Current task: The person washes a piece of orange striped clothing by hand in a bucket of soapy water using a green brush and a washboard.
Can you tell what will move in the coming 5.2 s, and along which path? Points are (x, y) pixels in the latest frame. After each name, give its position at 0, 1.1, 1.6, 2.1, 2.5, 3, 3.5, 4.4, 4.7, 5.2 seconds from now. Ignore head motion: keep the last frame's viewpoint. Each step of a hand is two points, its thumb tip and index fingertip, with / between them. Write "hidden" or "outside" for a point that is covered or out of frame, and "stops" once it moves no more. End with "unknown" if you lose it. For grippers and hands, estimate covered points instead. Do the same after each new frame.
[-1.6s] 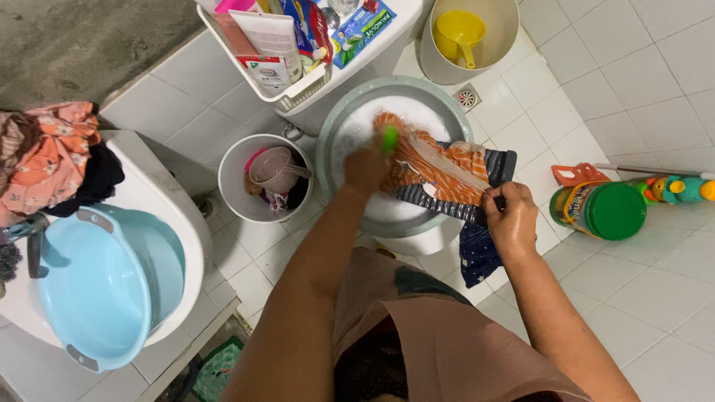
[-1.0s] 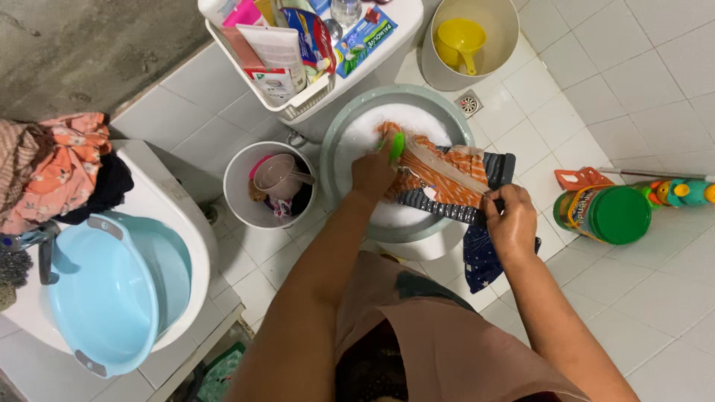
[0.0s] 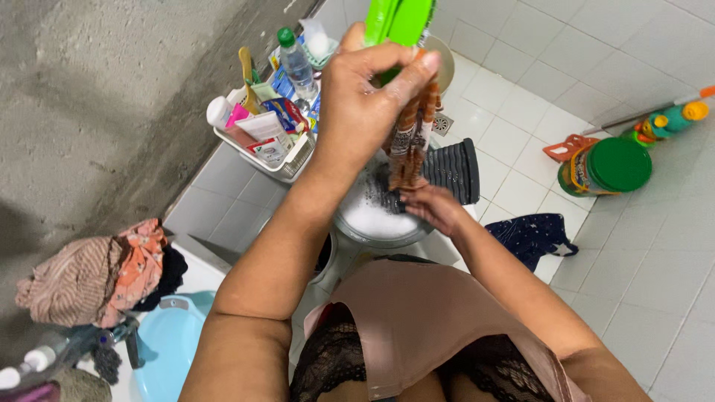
green scrub brush: (399, 22) (344, 74) (349, 99) (344, 173) (386, 168) (444, 162) (447, 156) (378, 149) (394, 115) (404, 92)
orange striped garment: (411, 128) (404, 170) (393, 177) (422, 168) (422, 166) (414, 163) (415, 160) (422, 163) (405, 172) (402, 170)
dark ridged washboard: (445, 174) (445, 174) (445, 174) (440, 177) (436, 179) (431, 182) (421, 177) (392, 165) (377, 161) (377, 161)
left hand: (433, 62)/(423, 57) (368, 106)/(358, 104) (370, 126)/(361, 127) (358, 186)/(353, 180) (360, 167)/(349, 158) (438, 173)/(425, 148) (443, 167)/(427, 140) (399, 163)/(386, 133) (405, 145)/(404, 140) (408, 134)/(415, 95)
right hand: (411, 194)/(406, 189) (460, 165)/(452, 158) (424, 166)/(422, 170) (457, 158)/(472, 148) (461, 160)/(477, 151) (461, 162)/(481, 150) (464, 163)/(482, 151) (452, 157)/(455, 145) (415, 162)/(424, 163) (394, 179)/(399, 162)

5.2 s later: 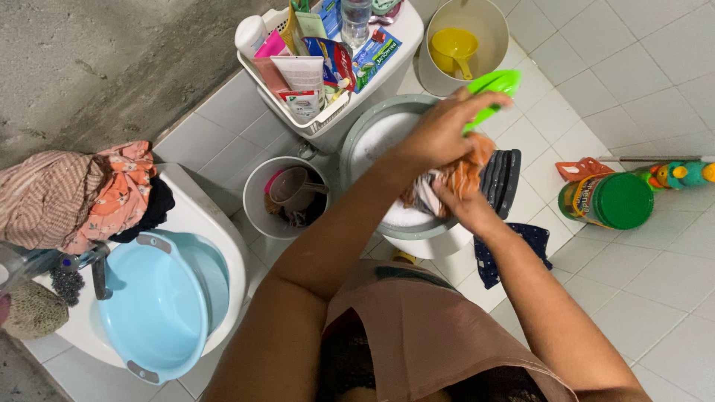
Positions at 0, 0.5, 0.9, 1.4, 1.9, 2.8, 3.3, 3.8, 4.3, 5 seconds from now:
green scrub brush: (490, 93) (375, 146) (435, 157) (422, 147) (443, 145) (454, 160) (398, 154) (399, 156) (400, 90) (410, 145)
orange striped garment: (452, 176) (458, 174) (482, 177) (476, 171) (477, 173) (473, 179) (467, 174) (453, 175) (446, 161) (464, 162)
dark ridged washboard: (492, 184) (471, 197) (482, 201) (482, 199) (486, 199) (479, 209) (474, 211) (466, 187) stops
left hand: (476, 140)/(504, 100) (384, 169)/(376, 137) (445, 173)/(429, 146) (457, 164)/(442, 134) (450, 161)/(433, 130) (463, 193)/(458, 156) (426, 187)/(418, 166) (427, 186)/(421, 184) (423, 119)/(417, 115) (423, 193)/(424, 166)
right hand: (437, 182)/(445, 163) (486, 186)/(503, 179) (503, 190)/(524, 193) (506, 188)/(513, 187) (503, 189)/(511, 187) (496, 196)/(510, 192) (505, 186)/(511, 192) (469, 177)/(467, 165) (477, 182)/(478, 177) (463, 172)/(475, 129)

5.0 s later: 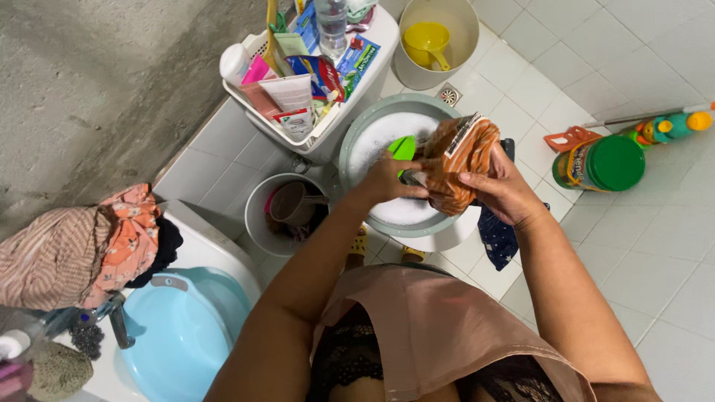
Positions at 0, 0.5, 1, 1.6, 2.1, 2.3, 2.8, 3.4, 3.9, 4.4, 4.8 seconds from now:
green scrub brush: (402, 151) (368, 146) (368, 145) (420, 141) (408, 143) (468, 168) (457, 160) (401, 149) (406, 144) (395, 157) (433, 118)
orange striped garment: (458, 162) (457, 163) (466, 163) (468, 165) (465, 168) (455, 160) (463, 173) (462, 171) (461, 168) (451, 172) (441, 169)
dark ridged washboard: (492, 162) (492, 162) (444, 180) (461, 193) (458, 198) (474, 201) (472, 204) (457, 202) (460, 201) (464, 208) (457, 201)
left hand: (422, 195)/(418, 169) (383, 175)/(381, 147) (413, 159)/(395, 132) (429, 152)/(416, 125) (424, 157)/(405, 129) (470, 182)/(459, 148) (462, 172)/(452, 140) (443, 165)/(429, 137) (426, 159)/(412, 133) (408, 171)/(394, 144) (444, 166)/(441, 143)
right hand: (461, 177)/(465, 131) (487, 172)/(502, 151) (492, 178)/(508, 162) (496, 181)/(505, 157) (497, 182)/(507, 160) (497, 183)/(507, 159) (494, 185)/(502, 158) (492, 185)/(503, 166) (495, 184)/(506, 161) (494, 170)/(501, 161) (445, 166)/(448, 155)

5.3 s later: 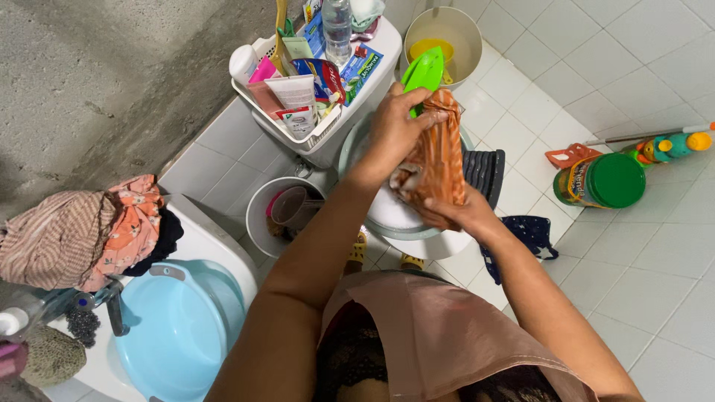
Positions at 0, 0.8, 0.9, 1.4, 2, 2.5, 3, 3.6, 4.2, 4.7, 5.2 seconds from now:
green scrub brush: (423, 74) (394, 132) (390, 143) (385, 147) (442, 149) (475, 178) (455, 170) (417, 155) (389, 151) (397, 154) (432, 163)
orange striped garment: (436, 156) (447, 174) (450, 176) (463, 179) (478, 182) (453, 178) (468, 184) (462, 184) stops
dark ridged washboard: (475, 176) (475, 176) (475, 176) (514, 112) (517, 130) (504, 143) (499, 146) (492, 154) (491, 150) (494, 151) (491, 158)
left hand: (445, 119)/(434, 95) (398, 165)/(405, 152) (391, 168)/(399, 150) (409, 165)/(404, 136) (432, 167)/(425, 138) (474, 191)/(469, 157) (466, 176)/(462, 147) (429, 166)/(420, 143) (396, 166)/(381, 138) (412, 170)/(397, 142) (455, 191)/(446, 159)
right hand: (432, 203)/(434, 198) (465, 164)/(473, 167) (477, 176)/(491, 177) (497, 183)/(507, 180) (499, 181)/(504, 178) (496, 186)/(501, 185) (495, 186)/(504, 186) (496, 188)/(504, 188) (500, 173)/(501, 180) (493, 179)/(498, 170) (497, 185)/(501, 166)

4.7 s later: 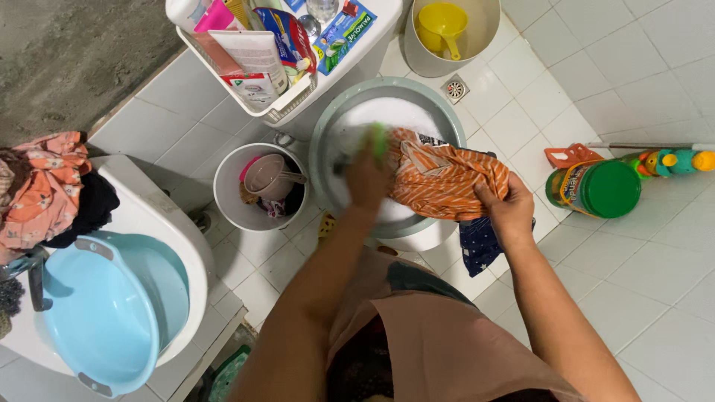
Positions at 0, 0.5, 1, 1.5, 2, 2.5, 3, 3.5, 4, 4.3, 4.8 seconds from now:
green scrub brush: (378, 140) (414, 156) (387, 153) (442, 85) (429, 62) (373, 109) (353, 130) (441, 164) (429, 159) (433, 146) (384, 136)
orange striped garment: (445, 179) (444, 178) (438, 185) (431, 171) (432, 158) (428, 159) (444, 168) (457, 170) (454, 170) (454, 167) (437, 166)
dark ridged washboard: (480, 156) (478, 161) (436, 212) (429, 209) (429, 209) (429, 209) (431, 201) (449, 212) (447, 211) (447, 208) (429, 203)
left hand: (392, 160)/(379, 126) (435, 191)/(430, 154) (403, 166)/(395, 141) (428, 141)/(442, 123) (423, 127)/(441, 83) (388, 137)/(390, 138) (375, 140)/(362, 121) (448, 179)/(436, 146) (429, 174)/(416, 144) (437, 158)/(421, 136) (393, 152)/(381, 125)
right hand: (478, 183)/(484, 174) (481, 191)/(489, 171) (475, 191)/(487, 188) (423, 178)/(425, 182) (441, 161)/(431, 158) (465, 143)/(462, 144) (483, 180)/(489, 185) (490, 182)/(487, 190) (487, 183)/(484, 186) (485, 181)/(482, 185) (478, 186)/(481, 192)

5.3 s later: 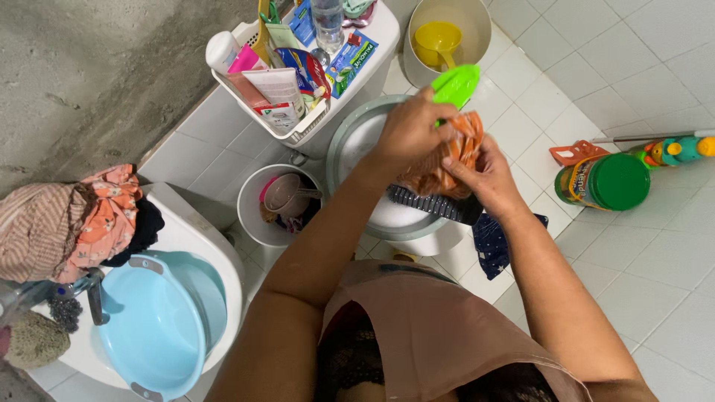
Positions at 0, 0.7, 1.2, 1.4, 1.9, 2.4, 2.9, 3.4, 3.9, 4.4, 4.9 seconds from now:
green scrub brush: (454, 88) (424, 126) (366, 134) (379, 137) (412, 146) (417, 150) (415, 158) (402, 149) (453, 70) (466, 101) (432, 68)
orange striped garment: (449, 159) (456, 162) (450, 164) (454, 161) (456, 168) (454, 166) (450, 168) (442, 161) (451, 140) (477, 152) (465, 151)
dark ridged washboard: (438, 202) (438, 202) (443, 191) (447, 191) (452, 194) (447, 196) (444, 197) (445, 189) stops
left hand: (457, 133)/(458, 119) (420, 160)/(426, 148) (385, 149)/(377, 132) (390, 146)/(377, 129) (418, 153)/(411, 126) (427, 162)/(420, 131) (421, 168)/(413, 143) (416, 161)/(407, 129) (452, 127)/(448, 110) (465, 151)/(459, 136) (450, 129)/(441, 107)
right hand: (449, 162)/(452, 149) (466, 162)/(463, 158) (489, 188)/(488, 184) (486, 183)/(494, 186) (490, 188)/(502, 193) (488, 187)/(496, 193) (484, 185)/(492, 191) (467, 178)/(472, 175) (438, 164)/(445, 141) (489, 160)/(481, 147) (493, 159)/(489, 143)

